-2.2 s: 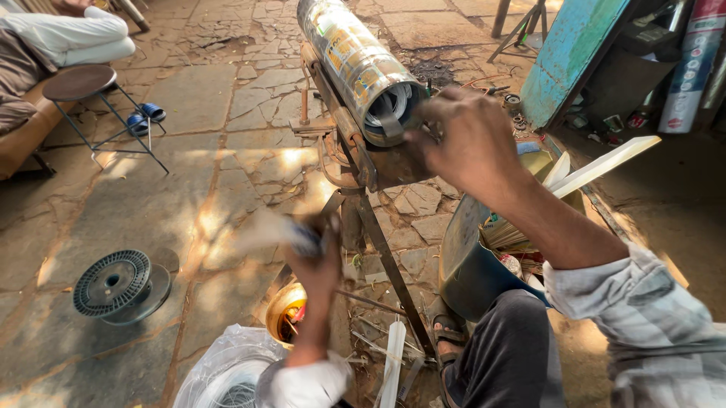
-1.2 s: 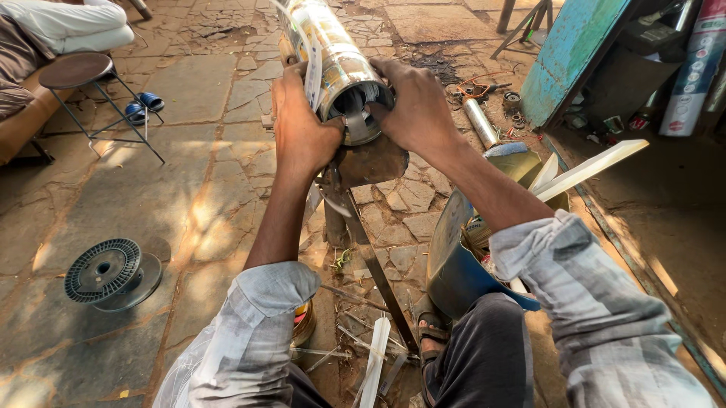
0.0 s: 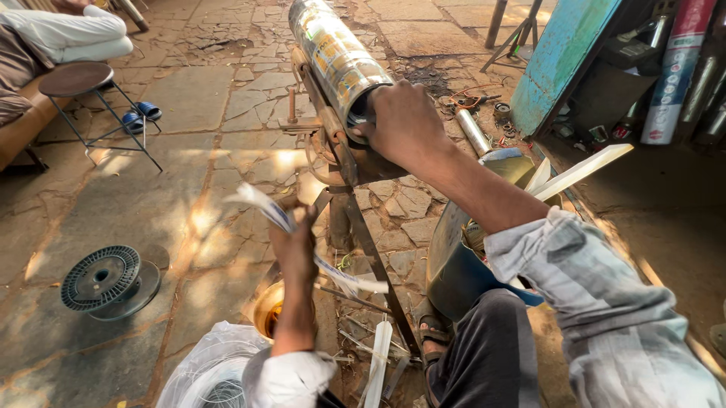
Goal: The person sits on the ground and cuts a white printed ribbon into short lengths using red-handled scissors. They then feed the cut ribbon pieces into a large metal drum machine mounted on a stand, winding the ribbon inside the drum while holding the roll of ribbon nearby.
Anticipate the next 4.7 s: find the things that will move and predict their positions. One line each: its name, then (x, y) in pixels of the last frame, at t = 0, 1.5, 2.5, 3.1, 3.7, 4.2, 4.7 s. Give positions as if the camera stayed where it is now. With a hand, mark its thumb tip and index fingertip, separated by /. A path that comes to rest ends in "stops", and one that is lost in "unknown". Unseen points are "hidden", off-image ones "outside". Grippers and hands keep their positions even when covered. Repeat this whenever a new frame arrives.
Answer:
large metal cylinder (motor housing): (338, 66) (349, 76) (388, 82) (402, 137) (346, 146) stops
white printed ribbon strip: (297, 236) (319, 212) hidden hidden (306, 291) (335, 318) (347, 312)
white printed ribbon strip: hidden (452, 199) (501, 198) (531, 203) (407, 331) (381, 329) (383, 328)
left hand: (313, 208)/(294, 204) (360, 204)/(332, 191) (338, 76)/(337, 40) (386, 81)/(397, 84) (330, 291)/(327, 268) (351, 318)/(351, 312) (363, 322)/(364, 315)
right hand: (364, 129)/(382, 118) (488, 228)/(482, 229) (497, 232)/(496, 224) (514, 240)/(515, 226) (411, 326)/(403, 316) (371, 338)/(368, 312) (376, 330)/(376, 316)

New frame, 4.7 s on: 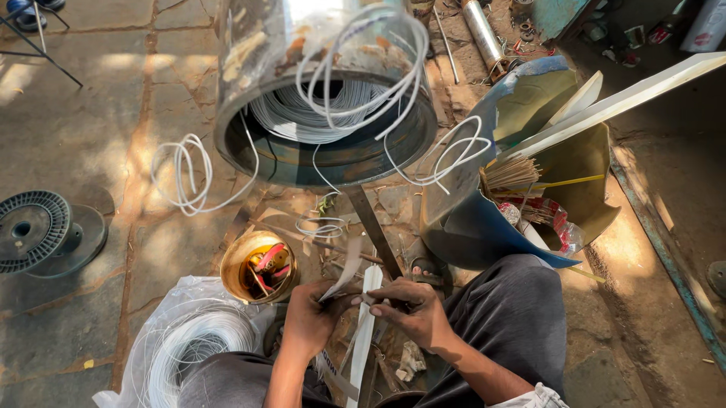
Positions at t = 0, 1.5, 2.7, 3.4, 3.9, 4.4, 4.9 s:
white printed ribbon strip: (335, 289) (259, 253) (276, 275) (290, 278) (348, 320) (372, 318) (371, 337)
white printed ribbon strip: (380, 301) (517, 203) hidden hidden hidden (472, 348) outside
left hand: (356, 301)/(357, 292) (277, 215)/(286, 212) (279, 245)/(287, 243) (293, 243)/(301, 240) (389, 325)/(393, 297) (416, 307)/(415, 303) (414, 322)/(412, 313)
right hand: (372, 311)/(371, 292) (486, 156)/(501, 135) (406, 117)/(413, 128) (454, 69)/(457, 77) (461, 320)/(464, 314) (451, 344)/(456, 326) outside/(493, 372)

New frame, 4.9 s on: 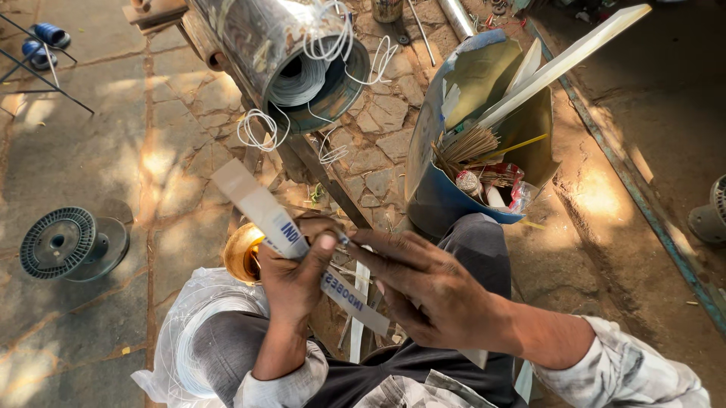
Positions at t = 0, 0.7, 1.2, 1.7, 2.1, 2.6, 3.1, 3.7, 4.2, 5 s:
white printed ribbon strip: (301, 252) (265, 249) (266, 242) (273, 239) (273, 241) (272, 239) (275, 238) stops
white printed ribbon strip: (414, 300) hidden hidden (312, 94) (316, 109) (299, 89) (292, 95) hidden hidden hidden
left hand: (332, 239)/(333, 235) (270, 221)/(279, 221) (274, 220)/(283, 219) (280, 218)/(287, 218) (282, 218)/(289, 217) (281, 219)/(289, 219) (284, 218)/(292, 219) stops
right hand: (383, 284)/(349, 243) (313, 146)/(321, 111) (313, 156)/(329, 141) (312, 141)/(334, 123) (301, 123)/(310, 93) (297, 110)/(326, 121) (301, 123)/(332, 130) (317, 111)/(328, 117) (312, 107)/(333, 114) (298, 108)/(330, 121)

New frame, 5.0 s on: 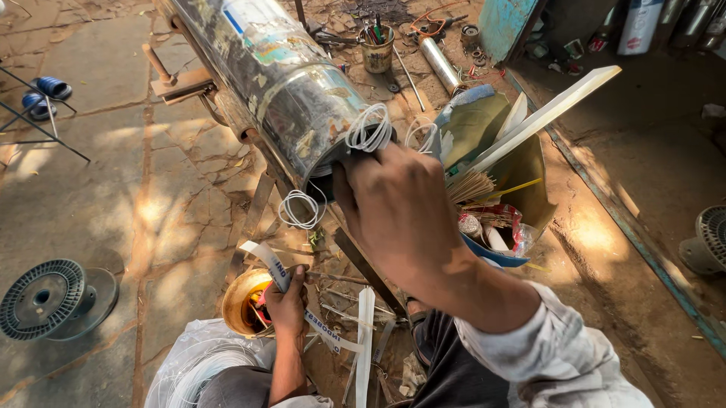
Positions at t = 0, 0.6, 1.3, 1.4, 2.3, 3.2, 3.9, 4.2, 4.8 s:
right hand: (331, 178)/(362, 188) (344, 170)/(356, 163) (343, 181)/(359, 168) (349, 192)/(367, 184) (319, 181)/(327, 170) (341, 182)/(356, 187) (345, 163)/(339, 149) (334, 151)/(312, 123) (379, 148)/(383, 141)

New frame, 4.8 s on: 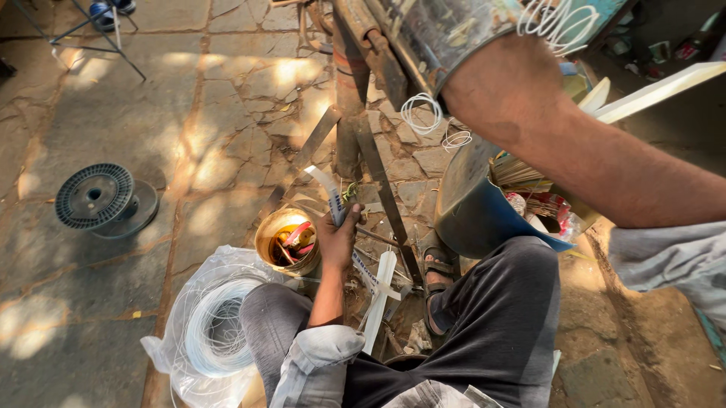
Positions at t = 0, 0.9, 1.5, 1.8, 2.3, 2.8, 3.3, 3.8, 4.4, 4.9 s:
white printed ribbon strip: (340, 221) (367, 248) (385, 236) (378, 240) (370, 239) stops
white printed ribbon strip: hidden hidden (412, 242) (413, 287) (413, 256) (410, 234) (401, 235) (413, 234) (405, 233) (404, 235)
left hand: (358, 207)/(361, 208) (370, 224)/(379, 227) (399, 224)/(400, 236) (390, 229)/(396, 240) (389, 227)/(389, 228) (390, 226)/(388, 222) (387, 224)/(388, 224) (387, 225)/(387, 225) (383, 223)/(384, 223) (392, 226)/(391, 228)
right hand: (469, 83)/(473, 77) (429, 204)/(425, 193) (410, 217)/(403, 213) (406, 226)/(398, 225) (403, 226)/(403, 218) (398, 233)/(396, 218) (398, 236)/(398, 225) (398, 232)/(399, 221) (398, 230)/(397, 227) (401, 228)/(401, 228)

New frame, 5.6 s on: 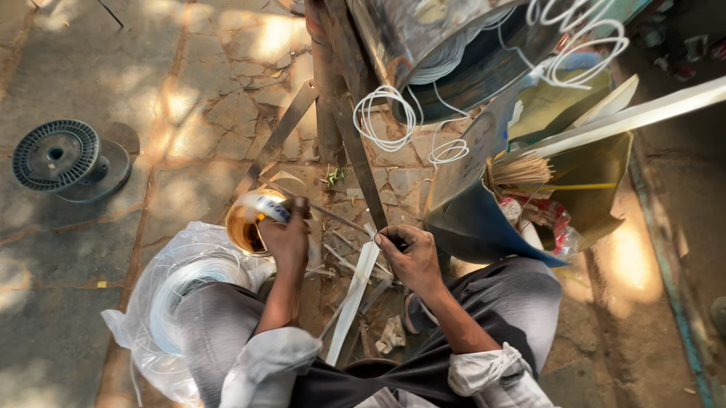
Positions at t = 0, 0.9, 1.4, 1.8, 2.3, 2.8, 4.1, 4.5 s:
white printed ribbon strip: (275, 211) (318, 233) (299, 231) (302, 232) (304, 230) (307, 232) (308, 228) (316, 234)
white printed ribbon strip: (380, 238) (373, 258) (454, 215) (424, 247) (449, 237) (434, 139) (401, 224) (430, 292)
left hand: (303, 201)/(305, 203) (343, 226)/(345, 226) (315, 213)/(324, 215) (318, 214)/(325, 218) (321, 215)/(329, 216) (323, 214)/(331, 216) (324, 213)/(332, 215) (337, 228)/(346, 224)
right hand: (376, 236)/(378, 236) (363, 260)/(354, 233) (427, 205)/(452, 108) (395, 150)/(410, 96) (381, 152)/(414, 128) (399, 138)/(429, 121) (390, 111)/(413, 107) (398, 274)/(402, 247)

